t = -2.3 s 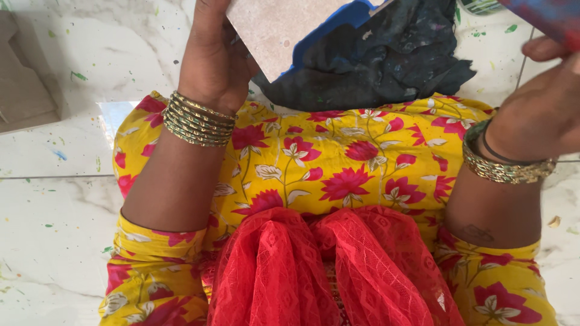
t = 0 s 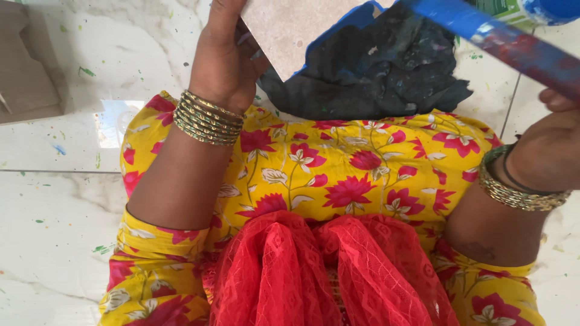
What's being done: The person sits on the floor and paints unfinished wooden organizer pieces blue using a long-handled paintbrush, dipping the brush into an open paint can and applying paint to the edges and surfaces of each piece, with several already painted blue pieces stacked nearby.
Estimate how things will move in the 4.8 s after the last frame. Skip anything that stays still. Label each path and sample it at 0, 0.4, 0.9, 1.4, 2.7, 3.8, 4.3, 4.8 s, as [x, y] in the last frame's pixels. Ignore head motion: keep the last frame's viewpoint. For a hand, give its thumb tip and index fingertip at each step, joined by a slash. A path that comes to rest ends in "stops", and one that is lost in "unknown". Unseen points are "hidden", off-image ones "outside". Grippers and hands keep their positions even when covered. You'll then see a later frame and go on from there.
partly blue-painted wooden organizer piece: [308, 23] [314, 7] outside outside [331, 4] [333, 5] [293, 1] outside
long red-handled paintbrush: [517, 50] [523, 62] [530, 62] [523, 67] [510, 84] [522, 58] hidden hidden
right hand: outside/[556, 91] outside/[564, 105] outside/[573, 99] outside/[578, 102] [507, 116]/[567, 93] [527, 92]/outside unknown

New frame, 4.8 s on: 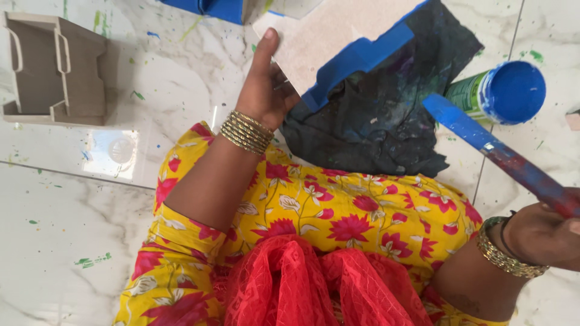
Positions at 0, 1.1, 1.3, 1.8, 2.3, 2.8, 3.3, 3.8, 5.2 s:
partly blue-painted wooden organizer piece: [340, 38] [379, 64] [377, 63] [380, 67] [365, 64] [373, 65] [346, 35] outside [333, 4]
long red-handled paintbrush: hidden [462, 148] [475, 156] [474, 155] [495, 166] [474, 155] [526, 162] [513, 121] [472, 215]
left hand: [270, 33]/[302, 54] [301, 58]/[317, 64] [300, 55]/[315, 61] [303, 61]/[316, 66] [297, 55]/[308, 60] [301, 60]/[312, 63] [270, 39]/[307, 42] [238, 36]/[287, 14] [234, 45]/[301, 15]

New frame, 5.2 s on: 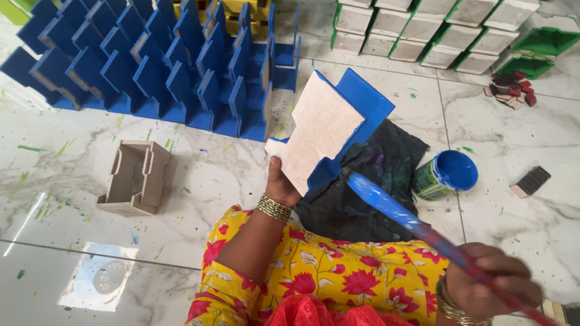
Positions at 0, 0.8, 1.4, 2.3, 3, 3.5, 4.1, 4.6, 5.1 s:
partly blue-painted wooden organizer piece: [328, 129] [338, 148] [330, 141] [332, 128] [349, 144] [344, 138] [351, 141] [348, 147] [346, 151]
long red-handled paintbrush: [449, 252] [370, 233] [401, 252] [492, 200] [491, 199] [486, 196] [493, 206] [486, 206] [494, 204]
left hand: [272, 152]/[309, 136] [280, 159]/[316, 147] [275, 157]/[308, 143] [300, 159]/[298, 136] [333, 179]/[302, 138] [340, 172]/[347, 147] [344, 161]/[358, 151] [339, 168]/[354, 159] [335, 183]/[310, 131]
right hand: [480, 279]/[501, 272] [363, 238]/[372, 238] [412, 279]/[427, 281] [508, 203]/[520, 201] [508, 195]/[521, 192] [508, 197]/[519, 194] [507, 202]/[521, 199] [500, 204]/[514, 201] [514, 207]/[527, 206]

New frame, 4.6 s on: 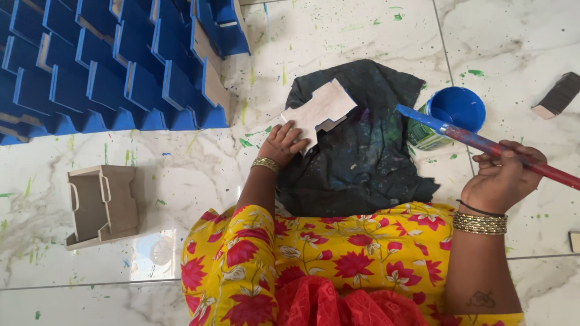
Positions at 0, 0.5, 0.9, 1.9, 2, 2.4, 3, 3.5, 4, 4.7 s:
partly blue-painted wooden organizer piece: [319, 110] [318, 115] [319, 114] [314, 110] [313, 109] [310, 102] [300, 114] [305, 110] [305, 114] [301, 117]
long red-handled paintbrush: [494, 149] [504, 145] [505, 136] [541, 128] [535, 128] [542, 130] [570, 133] [532, 129] [563, 141] outside
left hand: [314, 138]/[327, 125] [314, 156]/[270, 102] [316, 152]/[280, 103] [313, 144]/[275, 99] [311, 144]/[271, 100] [307, 148]/[260, 105] [293, 167]/[246, 122] [300, 157]/[253, 115] [299, 156]/[254, 118] [291, 155]/[251, 121]
right hand: [512, 144]/[530, 138] [530, 145]/[548, 140] [505, 120]/[516, 118] [538, 116]/[555, 111] [530, 119]/[547, 115] [539, 127]/[555, 122] [577, 121]/outside [563, 116]/[566, 113] outside outside

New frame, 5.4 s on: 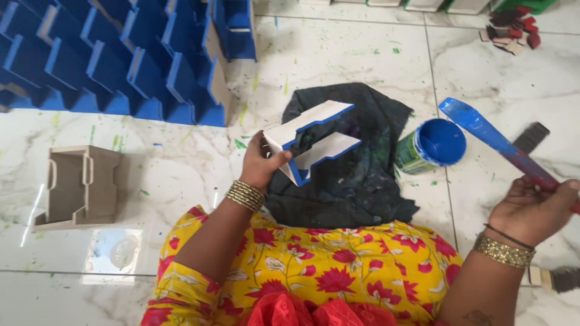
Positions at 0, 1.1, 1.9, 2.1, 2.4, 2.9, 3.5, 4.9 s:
partly blue-painted wooden organizer piece: [310, 139] [316, 126] [314, 135] [318, 138] [316, 137] [299, 142] [287, 146] [283, 140]
long red-handled paintbrush: [530, 169] [353, 209] [372, 227] [377, 225] [360, 219] [352, 228] [365, 231] [370, 248]
left hand: [292, 151]/[267, 125] [284, 187]/[253, 117] [279, 197]/[246, 123] [281, 198]/[247, 123] [280, 200]/[246, 124] [271, 202]/[236, 126] [264, 205]/[226, 127] [272, 199]/[225, 124]
right hand: outside/[566, 180] [335, 215]/[359, 204] [367, 246]/[399, 228] [362, 236]/[395, 222] [343, 227]/[372, 218] [331, 240]/[362, 229] [366, 260]/[399, 254] [370, 276]/[403, 262]

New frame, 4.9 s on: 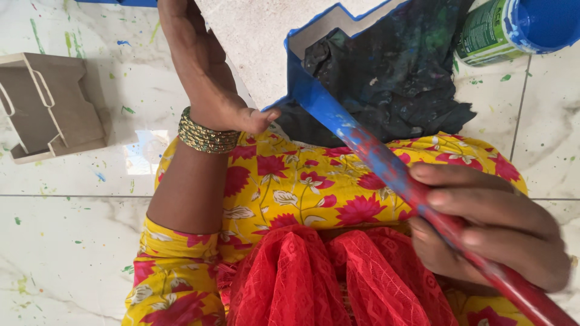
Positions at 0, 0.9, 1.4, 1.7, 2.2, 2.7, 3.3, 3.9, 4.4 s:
partly blue-painted wooden organizer piece: [285, 18] [292, 15] [309, 13] [310, 9] [312, 9] [316, 8] [313, 4] stops
long red-handled paintbrush: [417, 195] [424, 183] [415, 160] [443, 187] [434, 180] [426, 170] [423, 197] stops
left hand: [276, 116]/outside [283, 113]/outside [290, 119]/outside [290, 113]/outside [295, 113]/outside [295, 115]/outside [294, 111]/outside stops
right hand: [409, 226]/[472, 227] [413, 210]/[482, 207] [399, 175]/[452, 171] [437, 208]/[513, 209] [415, 192]/[477, 188] [397, 176]/[449, 173] [403, 211]/[463, 209] [407, 223]/[465, 221] [416, 223]/[478, 220]

